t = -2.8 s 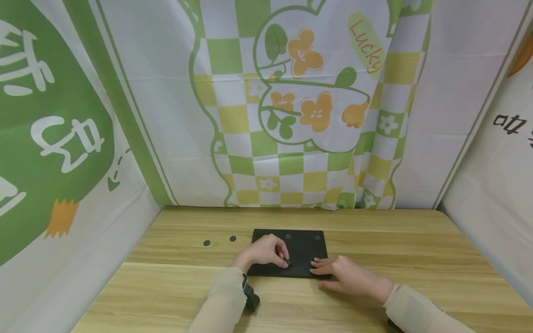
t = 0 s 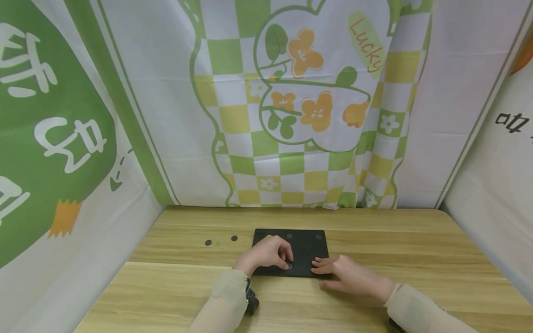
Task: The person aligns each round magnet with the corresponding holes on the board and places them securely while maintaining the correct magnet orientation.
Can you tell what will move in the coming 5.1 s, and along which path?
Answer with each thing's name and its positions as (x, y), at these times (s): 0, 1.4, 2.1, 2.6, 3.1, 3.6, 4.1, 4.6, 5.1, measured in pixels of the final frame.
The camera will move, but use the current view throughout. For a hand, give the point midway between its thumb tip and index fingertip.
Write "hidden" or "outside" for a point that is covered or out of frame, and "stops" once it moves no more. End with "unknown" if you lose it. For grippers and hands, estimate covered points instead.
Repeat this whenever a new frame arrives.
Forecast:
left hand: (282, 262) (265, 241) (250, 238) (241, 235) (229, 233) (217, 232) (211, 233) (207, 234) (205, 238)

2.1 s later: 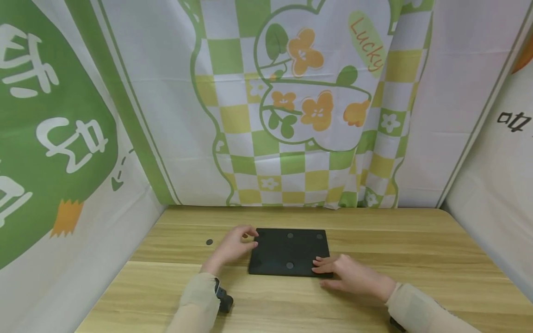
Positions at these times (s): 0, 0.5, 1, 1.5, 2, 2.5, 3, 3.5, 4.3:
left hand: (251, 238) (242, 234) (230, 232) (218, 232) (212, 232) (208, 234) (206, 237) stops

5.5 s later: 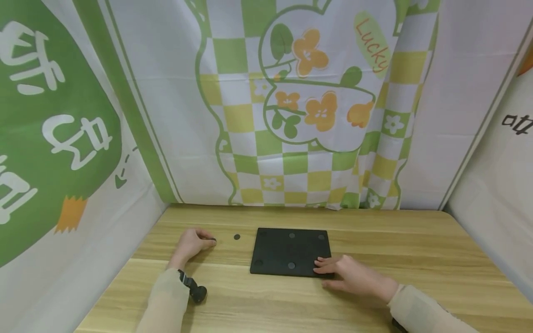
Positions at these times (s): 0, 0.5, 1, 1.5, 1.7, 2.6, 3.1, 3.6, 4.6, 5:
small round dark magnet: (213, 240) (218, 238) (225, 236) (230, 237) (231, 238) (239, 241) (244, 242) (247, 247) (254, 252) (256, 255)
left hand: (209, 238) (214, 236) (220, 236) (225, 236) (226, 237) (234, 242) (238, 242) (242, 247) (249, 252) (250, 254)

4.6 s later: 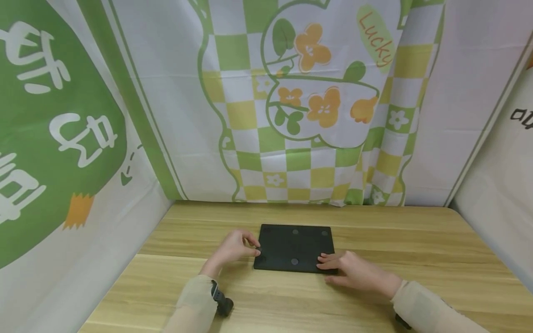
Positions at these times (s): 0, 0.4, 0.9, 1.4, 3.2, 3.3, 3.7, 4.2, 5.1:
small round dark magnet: (257, 249) (259, 251) (261, 254) (262, 256) stops

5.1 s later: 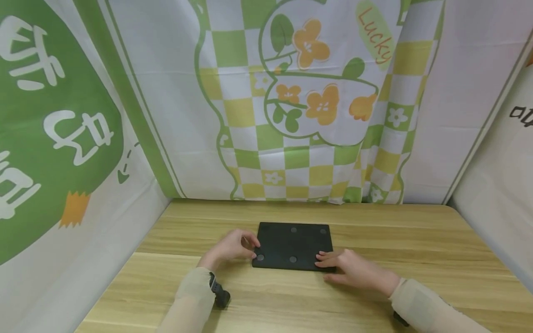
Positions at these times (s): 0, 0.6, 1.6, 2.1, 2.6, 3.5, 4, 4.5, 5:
left hand: (251, 250) (244, 242) (237, 233) (237, 230) stops

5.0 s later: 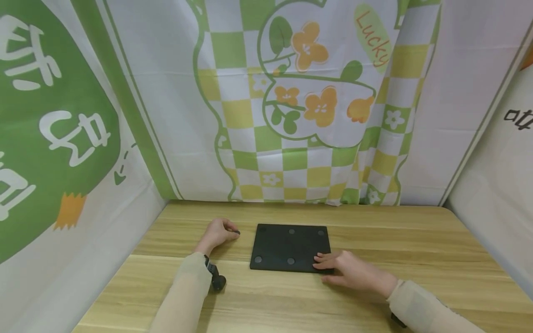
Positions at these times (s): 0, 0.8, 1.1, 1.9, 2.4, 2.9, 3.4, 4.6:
small round dark magnet: (236, 231) (237, 232) (240, 230) (244, 229) (249, 227) (253, 226) (256, 226) (263, 228)
left hand: (232, 231) (232, 231) (235, 231) (239, 228) (243, 228) (247, 227) (250, 226) (256, 226)

